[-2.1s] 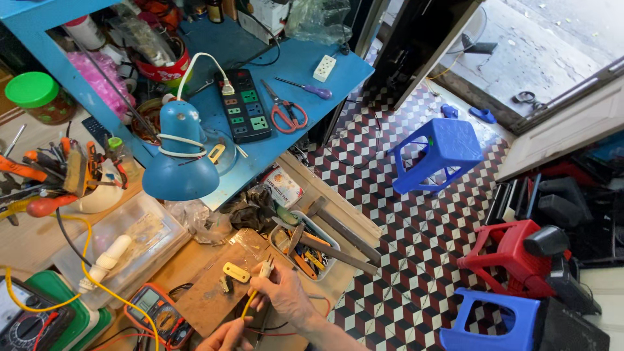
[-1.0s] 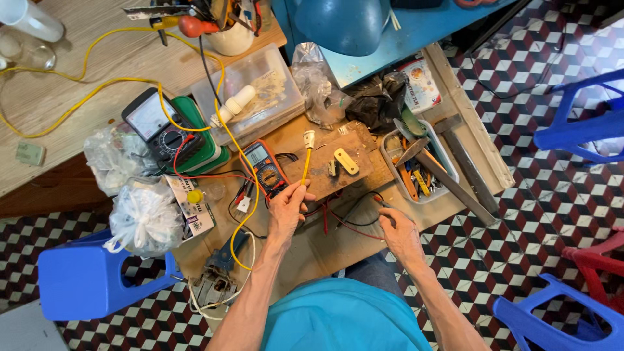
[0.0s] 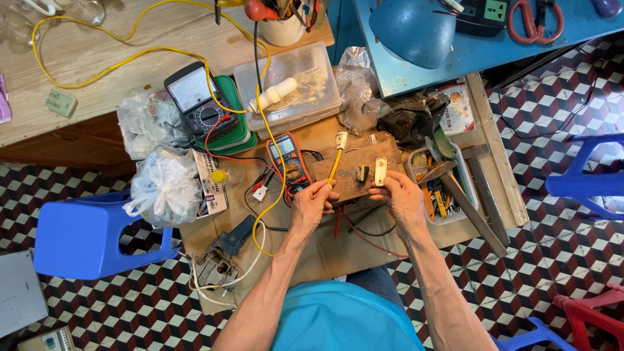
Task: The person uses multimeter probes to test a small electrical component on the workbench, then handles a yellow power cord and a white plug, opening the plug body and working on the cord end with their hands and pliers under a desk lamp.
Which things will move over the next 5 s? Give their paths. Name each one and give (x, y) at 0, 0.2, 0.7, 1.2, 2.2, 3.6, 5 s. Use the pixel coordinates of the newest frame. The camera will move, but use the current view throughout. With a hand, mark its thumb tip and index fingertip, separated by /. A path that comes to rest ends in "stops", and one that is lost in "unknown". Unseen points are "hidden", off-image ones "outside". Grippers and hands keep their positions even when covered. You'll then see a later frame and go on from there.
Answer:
yellow power cord with white plug: (337, 161) (337, 160) (338, 162) (360, 154) (360, 157) (365, 168) (332, 158)
small black switch body: (362, 174) (362, 174) (363, 173) (364, 173) (351, 174) (351, 188) (329, 177)
left hand: (329, 184)/(335, 179) (330, 184)/(335, 178) (332, 185)/(336, 179) (348, 184)/(350, 177) (345, 189)/(343, 186) (344, 200)/(341, 197) (316, 185)/(322, 177)
right hand: (386, 177)/(379, 173) (386, 173)/(380, 171) (369, 185)/(375, 169) (363, 184)/(370, 163) (354, 186)/(355, 166) (363, 181)/(357, 176) (363, 147)/(343, 152)

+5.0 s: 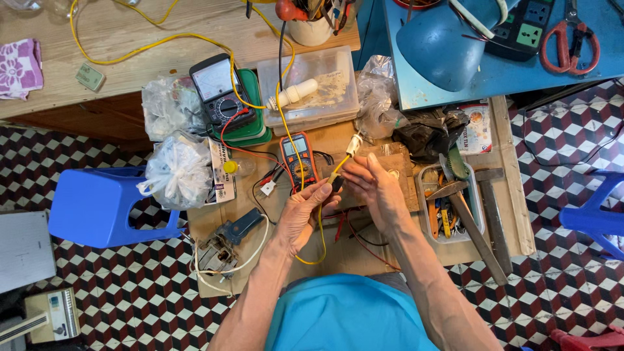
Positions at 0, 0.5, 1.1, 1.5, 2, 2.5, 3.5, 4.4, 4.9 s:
yellow power cord with white plug: (343, 163) (349, 170) (358, 177) (359, 179) (355, 174) (354, 173) (352, 173) (342, 175) (337, 173)
small black switch body: (337, 182) (341, 190) (350, 197) (351, 199) (348, 195) (352, 191) (349, 190) (361, 190) (361, 190)
left hand: (324, 188)/(331, 181) (327, 195)/(339, 195) (334, 199)/(345, 201) (336, 200)/(346, 203) (346, 197)/(347, 188) (341, 197)/(346, 188) (338, 195)/(344, 187) (330, 196)/(336, 191) (322, 195)/(327, 190)
right hand: (375, 157)/(355, 158) (366, 150)/(359, 147) (376, 156)/(368, 154) (376, 157)/(368, 153) (357, 194)/(353, 189) (362, 191)/(357, 183) (359, 189)/(355, 180) (377, 250)/(379, 240) (437, 230)/(441, 227)

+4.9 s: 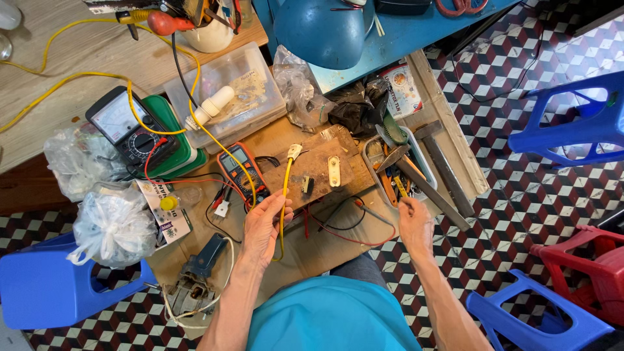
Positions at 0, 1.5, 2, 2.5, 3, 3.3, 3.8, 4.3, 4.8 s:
yellow power cord with white plug: (288, 172) (294, 173) (302, 168) (313, 164) (316, 166) stops
green utility knife: (394, 130) (408, 136) (383, 218) (351, 192) (332, 183) stops
left hand: (279, 198)/(284, 191) (290, 199)/(300, 195) (300, 193)/(301, 188) (309, 188)/(309, 185) (310, 193)/(307, 191) stops
right hand: (399, 196)/(402, 192) (402, 133)/(406, 120) (385, 191)/(369, 177) (338, 195)/(344, 174) (317, 190)/(320, 171) (317, 191)/(319, 172) (318, 193)/(320, 173) (319, 188)/(319, 174) (319, 184)/(317, 174)

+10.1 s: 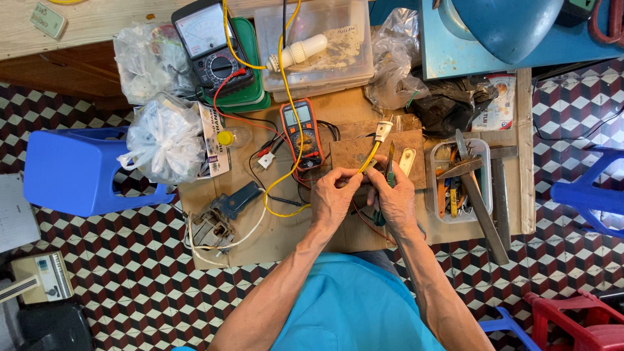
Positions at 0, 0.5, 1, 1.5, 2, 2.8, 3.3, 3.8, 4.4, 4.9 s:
yellow power cord with white plug: (373, 152) (372, 153) (378, 133) (378, 131) (387, 138) (383, 146) (379, 143) stops
green utility knife: (390, 177) (389, 178) (383, 179) (386, 185) (375, 189) (375, 193) (375, 192) (376, 192) (378, 195) (378, 197)
left hand: (360, 176)/(356, 173) (359, 176)/(356, 175) (369, 162)/(370, 162) (360, 160)/(362, 156) (355, 164)/(365, 158) (355, 166)/(362, 158) (354, 168)/(360, 158) (358, 168)/(364, 160) (359, 173)/(362, 162) (363, 180)/(369, 160)
right hand: (371, 170)/(370, 159) (371, 170)/(371, 160) (368, 172)/(366, 163) (385, 181)/(385, 155) (366, 188)/(371, 154) (366, 193)/(373, 159) (363, 190)/(370, 157) (366, 186)/(372, 156) (363, 190)/(375, 158) (371, 187)/(376, 158)

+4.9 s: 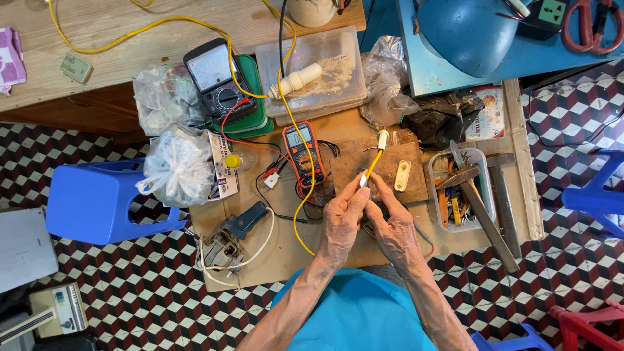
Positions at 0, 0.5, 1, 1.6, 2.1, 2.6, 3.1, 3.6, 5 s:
yellow power cord with white plug: (375, 161) (378, 163) (384, 166) (384, 166) (381, 166) (387, 187) (374, 164) (344, 151) (401, 131)
green utility knife: (380, 210) (409, 232) (373, 210) (376, 209) (375, 209) (407, 222) (394, 222) (424, 217) (403, 164)
left hand: (363, 194)/(369, 174) (355, 189)/(372, 183) (359, 196)/(369, 186) (361, 198)/(370, 186) (361, 199)/(370, 187) (366, 208)/(378, 195) (369, 196)/(372, 189) (337, 177)/(354, 172) (388, 162)/(391, 180)
right hand: (372, 200)/(376, 172) (403, 202)/(395, 187) (370, 211)/(376, 180) (372, 208)/(373, 181) (373, 208)/(374, 183) (395, 193)/(392, 178) (374, 221)/(392, 194) (425, 208)/(412, 202) (406, 172)/(394, 141)

